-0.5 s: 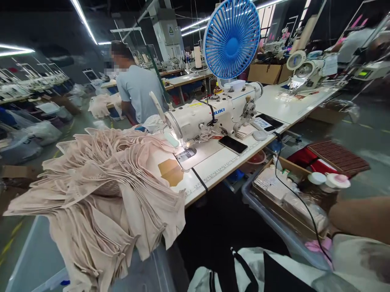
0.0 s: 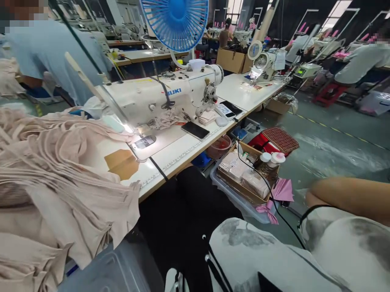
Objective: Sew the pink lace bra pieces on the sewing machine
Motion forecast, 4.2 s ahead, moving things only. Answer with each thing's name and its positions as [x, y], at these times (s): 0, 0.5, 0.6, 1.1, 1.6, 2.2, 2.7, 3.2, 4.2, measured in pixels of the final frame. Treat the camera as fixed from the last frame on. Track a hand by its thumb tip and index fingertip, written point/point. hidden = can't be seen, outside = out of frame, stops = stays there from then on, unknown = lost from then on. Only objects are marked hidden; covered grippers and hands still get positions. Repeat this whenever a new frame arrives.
pink lace bra piece: hidden hidden hidden [94, 170] [108, 159] [121, 164] [110, 154] [106, 151] [104, 166]

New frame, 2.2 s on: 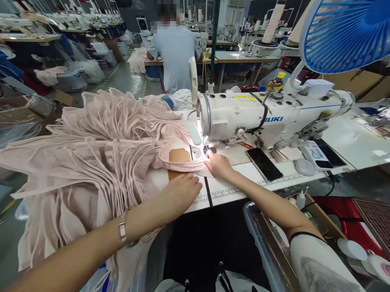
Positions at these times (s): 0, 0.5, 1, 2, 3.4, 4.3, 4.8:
pink lace bra piece: [180, 165] [176, 151] [174, 147] [169, 162] [173, 165] [172, 171] [174, 168]
small pink bra fastener tab: hidden hidden hidden [281, 156] [227, 157] [213, 163] [211, 159]
left hand: [188, 191]/[193, 197] [190, 163]/[193, 164] [194, 142]/[198, 143] [202, 167]/[208, 163] [202, 167]/[204, 172] [201, 167]/[208, 163] [199, 165]/[210, 160]
right hand: [206, 160]/[207, 157] [206, 173]/[200, 173] [204, 173]/[194, 170] [278, 156]/[284, 149] [234, 149]/[233, 160] [220, 161]/[215, 164] [212, 155]/[214, 159]

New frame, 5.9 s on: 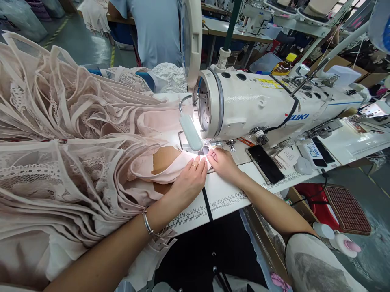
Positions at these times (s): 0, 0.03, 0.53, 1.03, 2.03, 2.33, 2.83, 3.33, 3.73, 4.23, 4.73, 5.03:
pink lace bra piece: [160, 176] [160, 176] [153, 176] [157, 167] [157, 162] [155, 163] [155, 162] [154, 164] [154, 163] [152, 164] [150, 167] [152, 172]
small pink bra fastener tab: [208, 160] [208, 160] [205, 164] [204, 159] [203, 165] stops
left hand: [198, 172]/[206, 162] [198, 172]/[206, 162] [197, 170]/[199, 173] [202, 171]/[208, 168] unknown
right hand: [209, 155]/[209, 159] [209, 155]/[208, 159] [209, 163]/[202, 160] [211, 160]/[200, 154] [218, 158]/[202, 152] [218, 158]/[202, 152] [218, 158]/[201, 151] [217, 157]/[202, 151] [216, 157]/[201, 151] [216, 158]/[201, 150] [208, 162]/[204, 158] [209, 161]/[203, 161]

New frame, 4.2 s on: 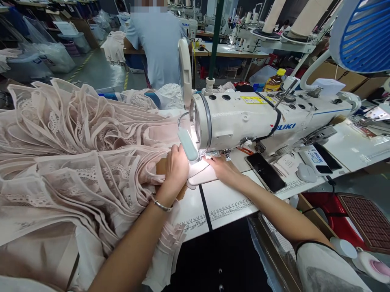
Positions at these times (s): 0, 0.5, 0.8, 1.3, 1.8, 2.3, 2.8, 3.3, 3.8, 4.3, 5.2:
pink lace bra piece: [156, 174] [154, 176] [154, 182] [155, 178] [156, 182] [156, 181] [157, 177] [157, 176] [156, 172] [156, 169] [158, 161]
left hand: [182, 155]/[187, 154] [192, 169]/[195, 167] [193, 170]/[195, 174] [196, 170]/[200, 169] [198, 171]/[200, 174] [196, 172]/[200, 175] [191, 172]/[200, 173] [194, 168]/[198, 172] [195, 165]/[198, 168] [194, 162]/[197, 164] [193, 162]/[196, 166]
right hand: [216, 167]/[202, 159] [208, 171]/[205, 167] [209, 170]/[204, 170] [213, 166]/[205, 167] [214, 168]/[205, 172] [213, 171]/[204, 176] [212, 171]/[203, 175] [212, 170]/[202, 171] [213, 168]/[201, 165] [212, 166]/[202, 164] [214, 167]/[204, 161]

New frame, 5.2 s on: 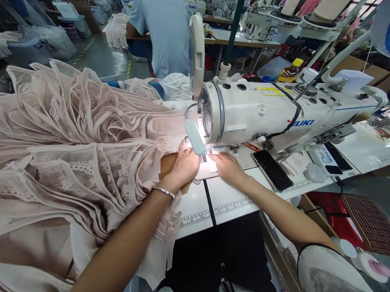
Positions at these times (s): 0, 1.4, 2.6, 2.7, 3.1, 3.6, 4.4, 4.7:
pink lace bra piece: [163, 154] [164, 147] [164, 149] [161, 148] [165, 129] stops
pink lace bra piece: hidden hidden hidden [148, 176] [163, 187] [167, 170] [162, 173] [160, 173]
left hand: [198, 157]/[201, 160] [198, 156]/[201, 162] [185, 165]/[189, 168] [184, 186]/[183, 189] [173, 259]/[162, 271] [190, 187]/[203, 179] [188, 181]/[202, 171] [200, 174]/[204, 170]
right hand: [219, 162]/[208, 156] [219, 161]/[207, 155] [217, 158]/[212, 158] [209, 165]/[206, 168] [184, 196]/[189, 198] [212, 189]/[215, 200] [294, 161]/[293, 161] [286, 164]/[282, 165]

